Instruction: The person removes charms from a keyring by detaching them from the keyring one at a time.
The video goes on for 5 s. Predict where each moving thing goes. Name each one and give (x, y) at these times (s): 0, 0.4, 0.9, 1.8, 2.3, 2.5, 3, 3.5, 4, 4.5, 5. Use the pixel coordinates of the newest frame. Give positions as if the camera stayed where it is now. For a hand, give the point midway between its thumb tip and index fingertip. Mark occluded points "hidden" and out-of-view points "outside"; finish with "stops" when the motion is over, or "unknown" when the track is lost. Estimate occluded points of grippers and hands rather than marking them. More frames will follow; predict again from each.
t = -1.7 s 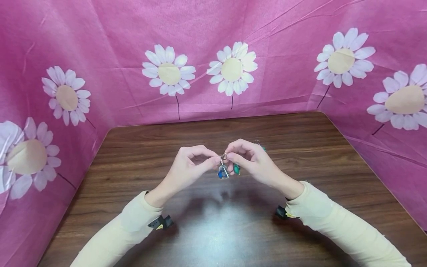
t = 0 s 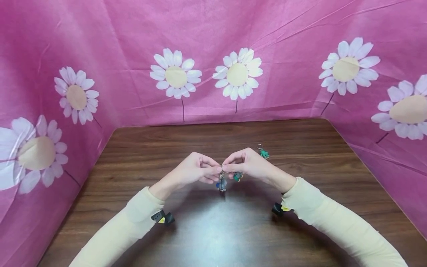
metal keyring with key and blue charm: (222, 179) (219, 176) (222, 167) (221, 173) (221, 172) (221, 168) (222, 166) (223, 169) (222, 165) (222, 173) (220, 173)
pale pink and blue charm: (223, 185) (221, 182) (226, 175) (224, 181) (223, 180) (223, 175) (224, 171) (225, 174) (224, 171) (225, 177) (223, 179)
left hand: (226, 172) (222, 171) (222, 161) (225, 168) (224, 166) (224, 161) (225, 158) (226, 163) (225, 158) (226, 169) (226, 166)
right hand: (226, 169) (224, 167) (227, 159) (228, 165) (228, 164) (229, 161) (232, 159) (232, 162) (231, 160) (231, 167) (231, 168)

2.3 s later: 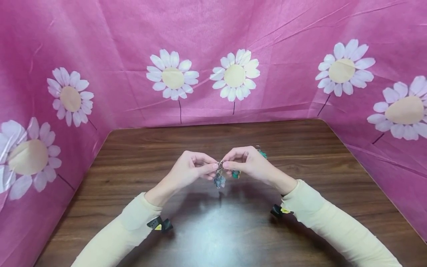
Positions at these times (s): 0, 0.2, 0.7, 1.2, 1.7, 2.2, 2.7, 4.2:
pale pink and blue charm: (222, 182) (222, 177) (222, 173) (224, 176) (223, 173) (223, 179) (221, 181) (218, 180)

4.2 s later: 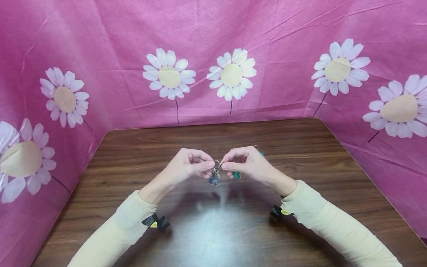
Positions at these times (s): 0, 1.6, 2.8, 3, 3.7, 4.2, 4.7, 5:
metal keyring with key and blue charm: (215, 174) (209, 159) (197, 177) (196, 178) (205, 181) (211, 180) (217, 177) (218, 178)
green dinosaur charm with yellow feet: (236, 174) hidden (248, 160) (247, 162) (240, 157) stops
pale pink and blue charm: (216, 179) (214, 165) (199, 183) (198, 183) (207, 187) (213, 186) (219, 183) (220, 184)
left hand: (218, 168) (211, 151) (198, 168) (197, 170) (207, 172) (213, 170) (220, 168) (221, 168)

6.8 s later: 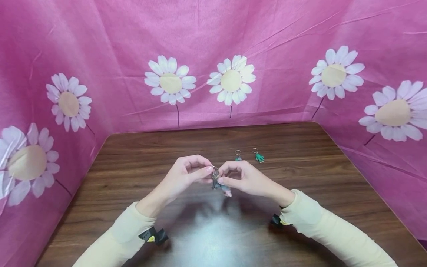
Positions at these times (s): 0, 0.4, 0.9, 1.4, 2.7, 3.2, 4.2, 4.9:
pale pink and blue charm: (226, 191) (224, 186) (233, 186) (235, 188) (236, 187) (234, 188) (240, 188) (241, 188)
left hand: (217, 171) (216, 170) (217, 171) (220, 175) (217, 177) (220, 176) (222, 179) (218, 177)

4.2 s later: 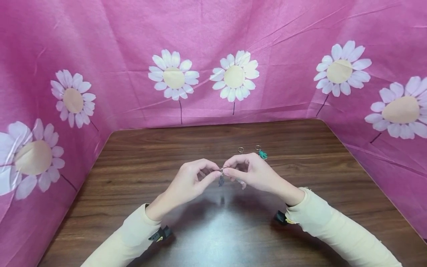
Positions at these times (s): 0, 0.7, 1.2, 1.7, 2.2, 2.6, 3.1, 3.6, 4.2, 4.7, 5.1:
metal keyring with key and blue charm: (221, 177) (220, 177) (219, 175) (218, 179) (219, 178) (218, 174) (217, 172) (218, 174) (218, 175) (216, 171) (214, 165)
pale pink and blue charm: (243, 185) (243, 185) (240, 182) (236, 183) (237, 184) (239, 181) (239, 182) (239, 183) (239, 183) (238, 180) (235, 179)
left hand: (224, 176) (221, 174) (221, 174) (222, 174) (222, 173) (220, 171) (218, 167) (221, 169) (220, 171) (218, 166) (216, 161)

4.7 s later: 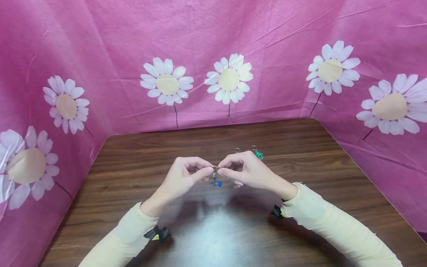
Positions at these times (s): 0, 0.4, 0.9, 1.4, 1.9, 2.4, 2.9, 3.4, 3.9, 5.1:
metal keyring with key and blue charm: (216, 177) (213, 171) (218, 174) (220, 179) (218, 172) (216, 174) (217, 180) (221, 171) (221, 173) (205, 186)
pale pink and blue charm: (238, 184) (235, 183) (239, 182) (235, 184) (234, 184) (239, 183) (237, 184) (239, 182) (240, 181) (275, 155)
left hand: (217, 171) (214, 166) (218, 170) (220, 175) (218, 167) (221, 170) (222, 174) (220, 167) (219, 168) (204, 179)
right hand: (223, 175) (220, 174) (224, 173) (225, 175) (224, 174) (226, 172) (226, 174) (226, 171) (227, 169) (271, 143)

